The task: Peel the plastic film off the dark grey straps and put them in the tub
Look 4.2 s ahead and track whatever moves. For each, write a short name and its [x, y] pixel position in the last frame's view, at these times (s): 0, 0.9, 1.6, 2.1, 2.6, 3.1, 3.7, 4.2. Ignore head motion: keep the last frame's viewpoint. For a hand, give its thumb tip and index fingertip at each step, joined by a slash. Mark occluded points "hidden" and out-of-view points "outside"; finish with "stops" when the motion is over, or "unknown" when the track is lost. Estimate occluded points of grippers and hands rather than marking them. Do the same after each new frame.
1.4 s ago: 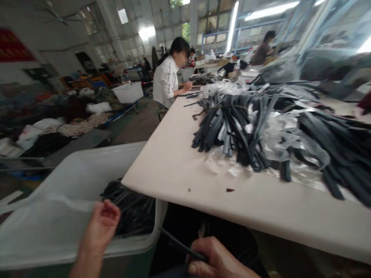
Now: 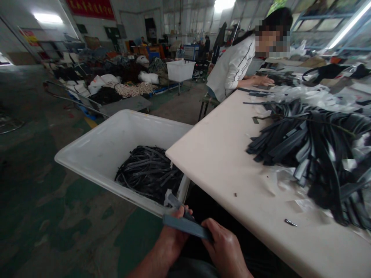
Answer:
dark grey strap: [189, 219] [190, 221] [188, 213] [191, 215] [196, 214] [201, 220] [192, 230] [164, 233]
dark grey strap: [184, 226] hidden hidden hidden hidden hidden hidden [246, 241]
clear plastic film sleeve: [172, 201] [170, 198] [171, 193] [173, 199] [180, 200] [183, 203] [185, 218] [163, 219]
left hand: [181, 207]/[183, 207] [189, 215]/[192, 216] [189, 213]/[192, 214] [192, 215]/[196, 215] [196, 215]/[200, 217] [195, 216]/[199, 217] [171, 199]/[180, 201] [167, 190]/[171, 188]
right hand: [206, 237]/[202, 235] [207, 235]/[205, 242] [204, 227]/[205, 237] [207, 228]/[208, 240] [207, 225]/[210, 238] [210, 226]/[212, 240] [215, 250]/[210, 255] [233, 230]/[219, 233]

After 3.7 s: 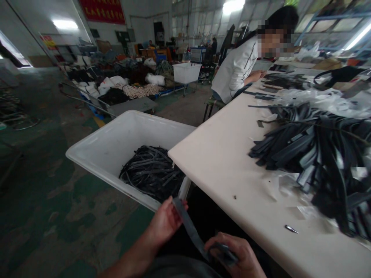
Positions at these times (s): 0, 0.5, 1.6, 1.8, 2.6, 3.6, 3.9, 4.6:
dark grey strap: [190, 228] [162, 228] [174, 228] [170, 214] [161, 181] hidden hidden hidden
dark grey strap: hidden [241, 242] hidden hidden [227, 197] [320, 235] [325, 238] [259, 223]
dark grey strap: hidden [245, 225] hidden hidden hidden [334, 221] [345, 226] [268, 208]
clear plastic film sleeve: [184, 216] [162, 215] [173, 228] [165, 212] [146, 176] hidden hidden hidden
clear plastic film sleeve: hidden hidden hidden hidden hidden [286, 178] [278, 180] [236, 237]
left hand: [172, 197]/[180, 200] [167, 188]/[171, 187] unknown
right hand: [212, 248]/[206, 253] [229, 230]/[215, 232] [225, 254]/[211, 235] unknown

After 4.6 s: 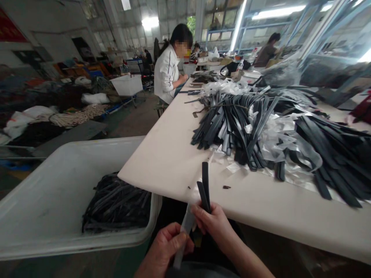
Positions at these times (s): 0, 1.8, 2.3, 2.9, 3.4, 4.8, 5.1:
dark grey strap: [203, 197] [218, 207] [185, 225] [157, 226] [155, 223] [156, 229] [148, 221]
dark grey strap: [206, 181] [216, 193] [184, 209] [159, 215] [157, 215] [158, 214] [154, 216]
clear plastic film sleeve: [188, 222] hidden hidden [136, 215] [135, 218] [125, 217] [129, 214]
right hand: [191, 205]/[195, 218] [213, 213]/[207, 220] [185, 230]/[186, 247] [159, 230]/[162, 243] [156, 228]/[162, 241] [161, 225]/[170, 240] [162, 225]/[169, 236]

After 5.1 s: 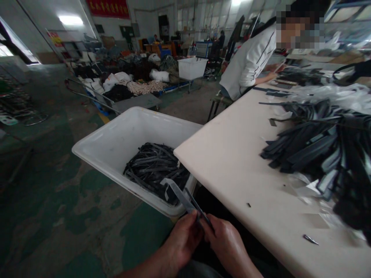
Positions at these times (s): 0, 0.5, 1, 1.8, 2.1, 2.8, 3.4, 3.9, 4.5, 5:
dark grey strap: [191, 208] [200, 219] [195, 209] [205, 225] [203, 215] [170, 211] [211, 226] [213, 237] [180, 222] [147, 163]
dark grey strap: [198, 208] [211, 220] [207, 217] [215, 222] [215, 209] [238, 247] [274, 216] [294, 224] [297, 212] [257, 197]
clear plastic film sleeve: [177, 191] [184, 195] [183, 195] [188, 202] [191, 206] [150, 187] [206, 227] [199, 233] [166, 218] [148, 165]
left hand: [193, 209]/[196, 211] [195, 209]/[197, 211] [199, 211]/[202, 213] [200, 212]/[203, 214] [211, 223]/[217, 223] [133, 157]/[135, 153] [205, 236]/[211, 218] [194, 227]/[201, 231] [157, 186]/[159, 185] [132, 160]/[128, 157]
right hand: [206, 222]/[209, 238] [208, 225]/[213, 242] [211, 227]/[216, 243] [218, 233]/[223, 250] [215, 221]/[210, 214] [230, 255]/[230, 270] [251, 223]/[237, 225] [254, 234]/[247, 238] [261, 220]/[255, 210] [245, 203]/[232, 199]

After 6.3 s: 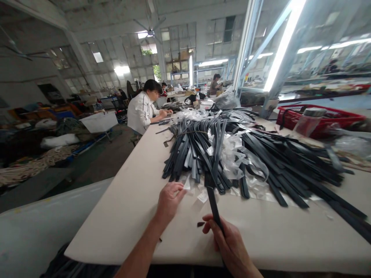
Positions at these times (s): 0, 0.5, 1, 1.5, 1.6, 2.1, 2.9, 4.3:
dark grey strap: [215, 211] [174, 248] [176, 245] outside outside outside outside outside
clear plastic film sleeve: [187, 184] [167, 255] [148, 247] outside outside outside outside outside
left hand: [185, 189]/[185, 195] outside outside unknown
right hand: [210, 219]/[203, 221] [167, 270]/outside [171, 265]/outside outside outside outside outside outside

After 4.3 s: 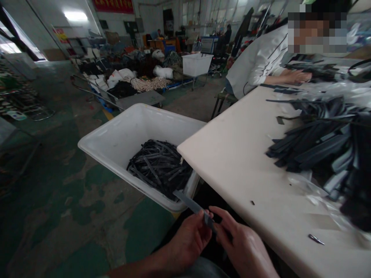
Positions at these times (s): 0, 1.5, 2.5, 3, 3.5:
dark grey strap: [206, 218] [208, 225] [213, 227] [230, 213] [222, 235]
clear plastic film sleeve: [187, 201] [197, 200] [211, 230] [225, 217] [219, 241]
left hand: [201, 210]/[204, 212] [209, 218]/[212, 217] [211, 227]/[215, 235] [229, 223]/[231, 218] [211, 246]/[215, 240]
right hand: [215, 222]/[210, 210] [219, 228]/[206, 228] [248, 210]/[236, 207] [235, 212]/[224, 204] [242, 202]/[231, 199]

